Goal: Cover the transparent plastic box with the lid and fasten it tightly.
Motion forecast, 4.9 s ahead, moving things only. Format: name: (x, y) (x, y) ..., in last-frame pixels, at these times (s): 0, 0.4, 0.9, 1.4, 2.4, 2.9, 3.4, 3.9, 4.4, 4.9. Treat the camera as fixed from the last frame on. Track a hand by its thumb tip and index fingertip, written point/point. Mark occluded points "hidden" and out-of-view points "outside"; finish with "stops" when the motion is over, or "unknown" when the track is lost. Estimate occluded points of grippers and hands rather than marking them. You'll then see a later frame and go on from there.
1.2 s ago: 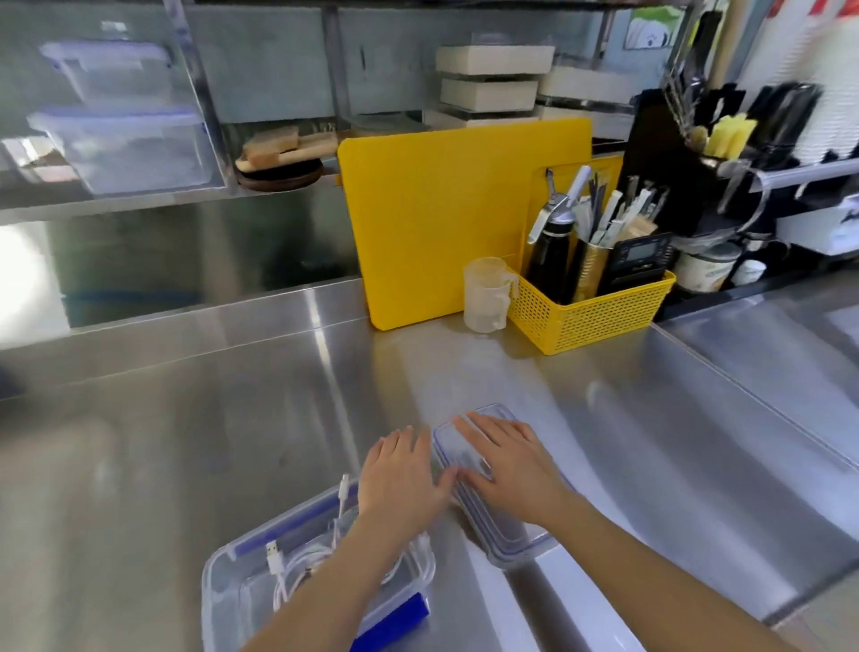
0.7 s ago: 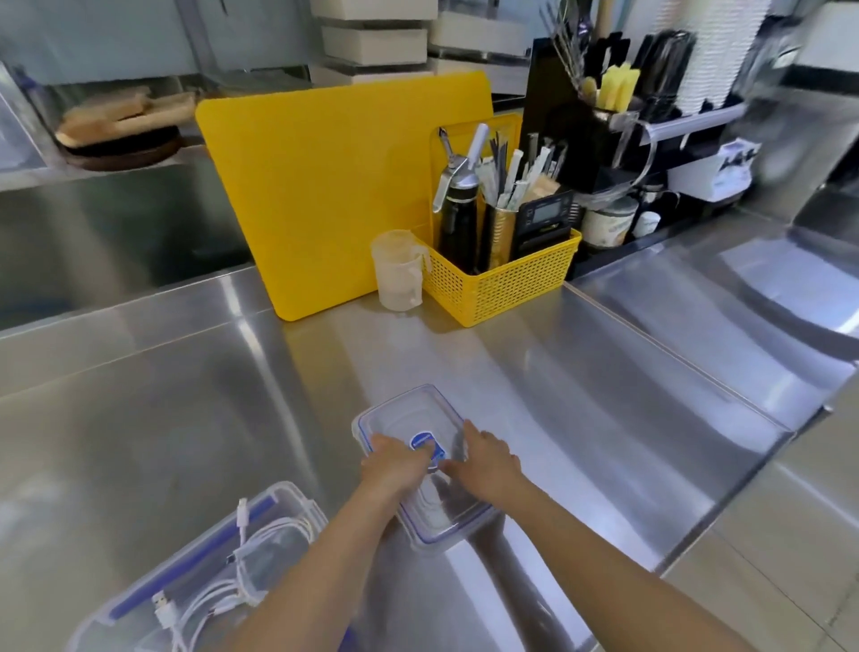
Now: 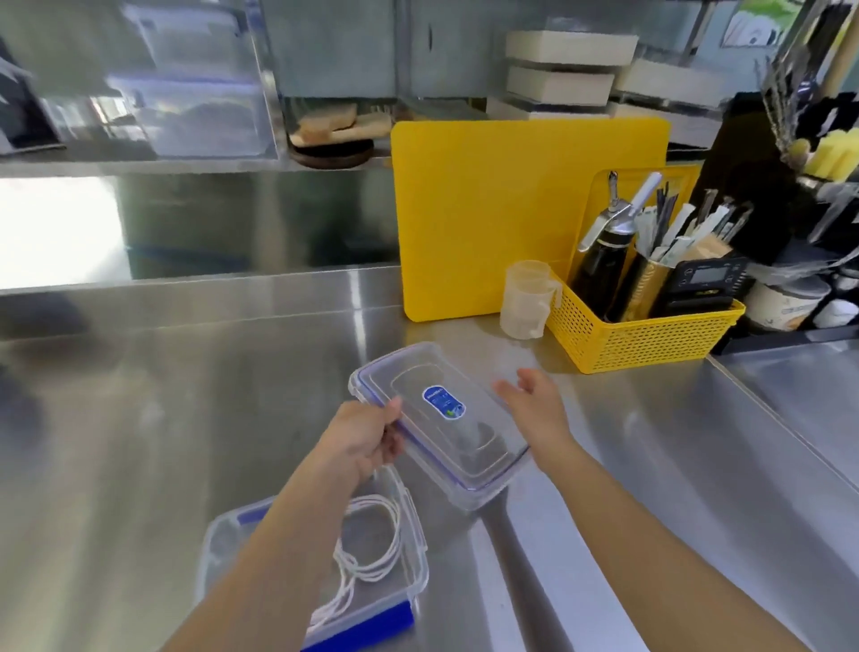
clear plastic lid with blue label: (440, 418) (339, 427) (308, 521) (314, 547) (319, 558) (317, 561) (314, 563) (315, 546) (307, 527) (308, 531)
transparent plastic box with blue latches: (317, 565) (317, 565) (317, 565) (317, 565) (320, 594) (315, 596) (310, 590) (311, 572) (304, 552) (303, 551)
left hand: (400, 404)/(400, 414) (257, 421)/(274, 437) (221, 535)/(232, 550) (217, 556)/(235, 560) (204, 540)/(210, 569) (220, 518)/(222, 546) (246, 504)/(262, 523) (249, 495)/(242, 478) outside/(353, 561) (367, 616)/(365, 555)
right hand: (492, 376)/(513, 369) (397, 389)/(395, 387) (355, 447)/(359, 443) (365, 466)/(369, 459) (363, 462)/(370, 459) (356, 464)/(366, 470) (353, 477)/(349, 486) (336, 475)/(335, 462) (335, 462)/(337, 445) (291, 471)/(324, 453)

